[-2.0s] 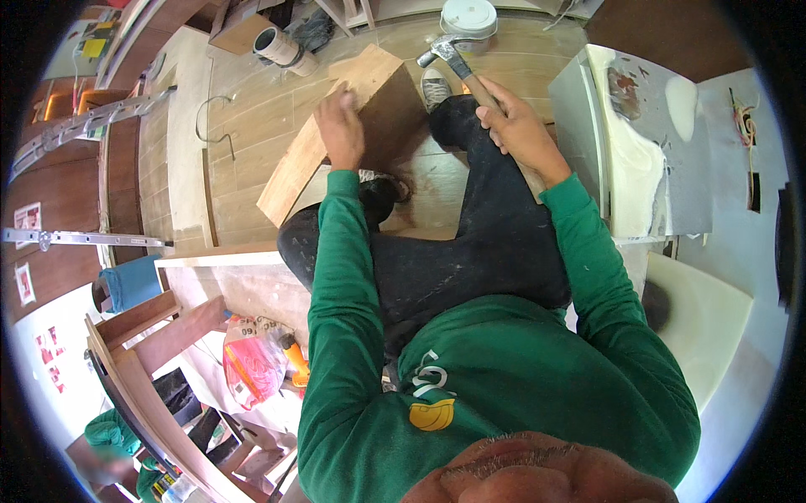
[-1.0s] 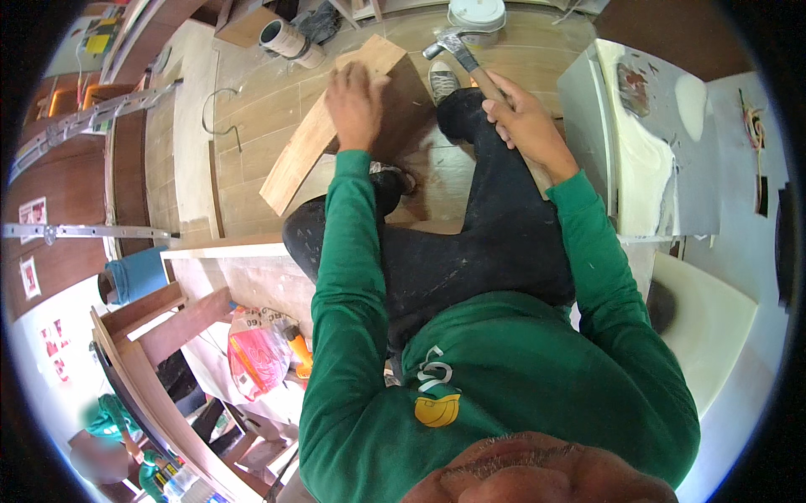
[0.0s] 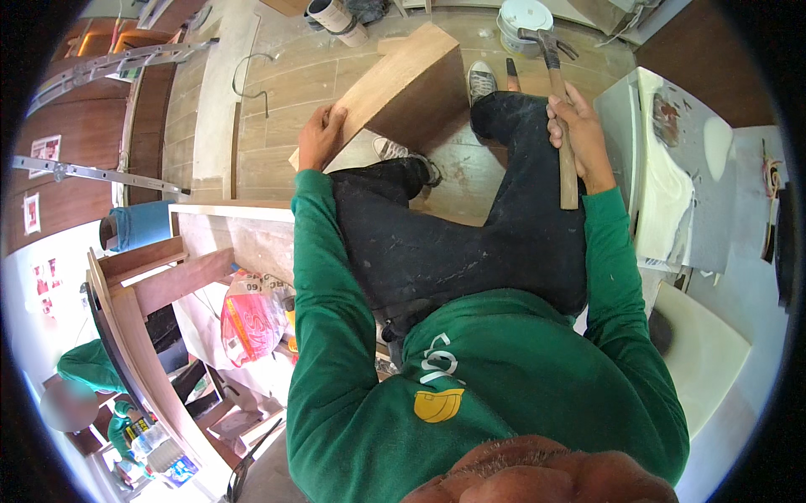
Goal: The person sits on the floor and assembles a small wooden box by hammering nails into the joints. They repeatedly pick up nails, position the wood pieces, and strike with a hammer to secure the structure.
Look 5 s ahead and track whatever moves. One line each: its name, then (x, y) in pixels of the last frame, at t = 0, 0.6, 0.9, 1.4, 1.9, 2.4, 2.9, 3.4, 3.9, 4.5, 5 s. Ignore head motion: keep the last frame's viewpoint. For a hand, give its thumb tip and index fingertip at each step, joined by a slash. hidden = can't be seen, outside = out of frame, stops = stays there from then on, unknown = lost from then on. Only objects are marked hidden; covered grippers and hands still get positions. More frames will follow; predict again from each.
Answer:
claw hammer with wooden handle: (558, 91) (563, 88) (559, 82) (565, 83) (557, 85) (563, 65) (543, 65) (564, 64) (562, 62) (560, 56) (550, 75)
partly assembled wooden box: (388, 91) (373, 83) (370, 99) (365, 93) (355, 107) stops
left hand: (343, 110)/(333, 108) (365, 99)/(370, 95) (418, 81)/(405, 79) (403, 61)/(396, 61) (408, 100)/(407, 95) (297, 329)/(297, 325) (366, 369)/(364, 368) (371, 370)/(370, 367) (377, 367)/(374, 365) stops
right hand: (551, 98)/(549, 80) (552, 96)/(553, 77) (551, 94)/(552, 77) (555, 96)/(557, 80) (546, 96)/(551, 76) (554, 76)/(555, 62) (535, 67)/(533, 62) (560, 68)/(557, 64) (559, 70)/(555, 55) (560, 67)/(554, 56) (544, 78)/(547, 67)

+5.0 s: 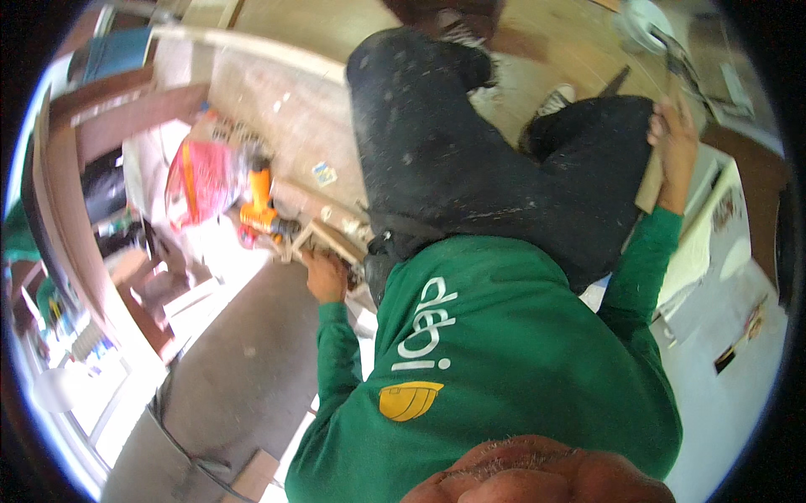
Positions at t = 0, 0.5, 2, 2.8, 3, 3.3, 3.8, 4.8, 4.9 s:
claw hammer with wooden handle: (669, 101) (672, 116) (674, 123) (673, 115) stops
left hand: (332, 256)/(324, 253) (285, 211)/(285, 202) outside outside outside outside outside outside outside
right hand: (667, 101)/(668, 92) (665, 115)/(670, 103) stops

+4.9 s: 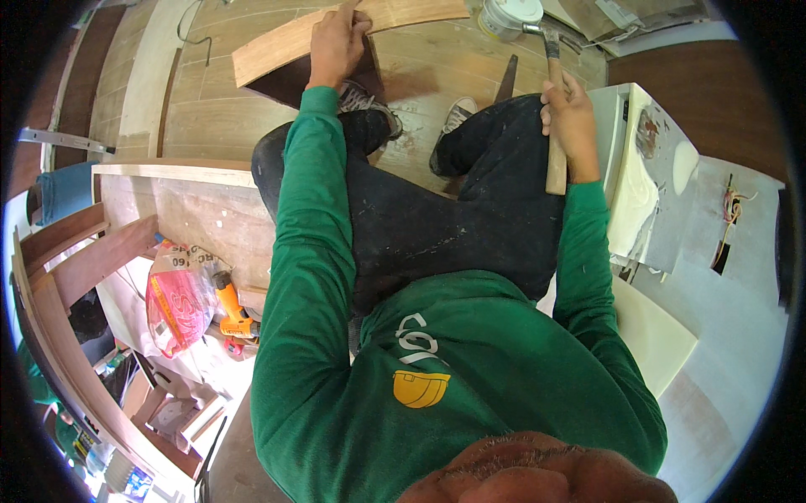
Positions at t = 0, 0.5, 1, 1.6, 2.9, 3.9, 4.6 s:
claw hammer with wooden handle: (555, 78) (423, 36) (406, 37) (420, 53) (410, 44) (402, 40) (402, 46)
left hand: (360, 20)/outside (361, 24)/outside (361, 29)/(352, 5) (364, 30)/(353, 2) (370, 37)/(346, 2) stops
right hand: (544, 84)/(550, 69) (435, 75)/(434, 22) (421, 72)/(416, 27) (430, 84)/(432, 38) (418, 71)/(419, 24) (420, 71)/(412, 25) (417, 79)/(408, 34)

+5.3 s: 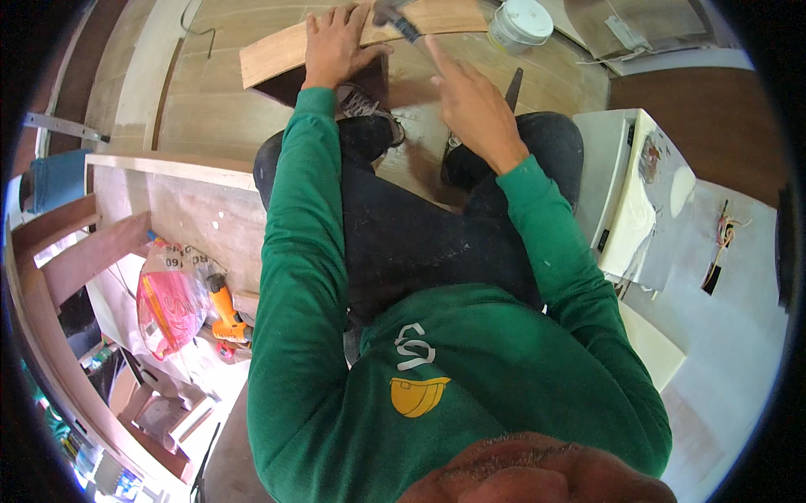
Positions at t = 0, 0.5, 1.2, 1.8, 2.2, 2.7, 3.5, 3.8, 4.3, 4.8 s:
claw hammer with wooden handle: (422, 47) (418, 50) (445, 47) (443, 52) (444, 49) (436, 48) (435, 63) (454, 69) stops
left hand: (385, 41)/(368, 1) (383, 44)/(364, 1) (298, 358)/(295, 356) (303, 348)/(300, 343) (302, 351)/(299, 348) (282, 318)/(280, 314) (317, 52)/(317, 49) (370, 5)/(365, 2) (369, 0)/(364, 3) outside/(366, 2)
right hand: (441, 82)/(433, 36) (442, 87)/(428, 43) (445, 61)/(440, 28) (445, 65)/(439, 32) (444, 65)/(441, 33) (438, 74)/(434, 39) (437, 82)/(442, 49) (449, 88)/(454, 57) stops

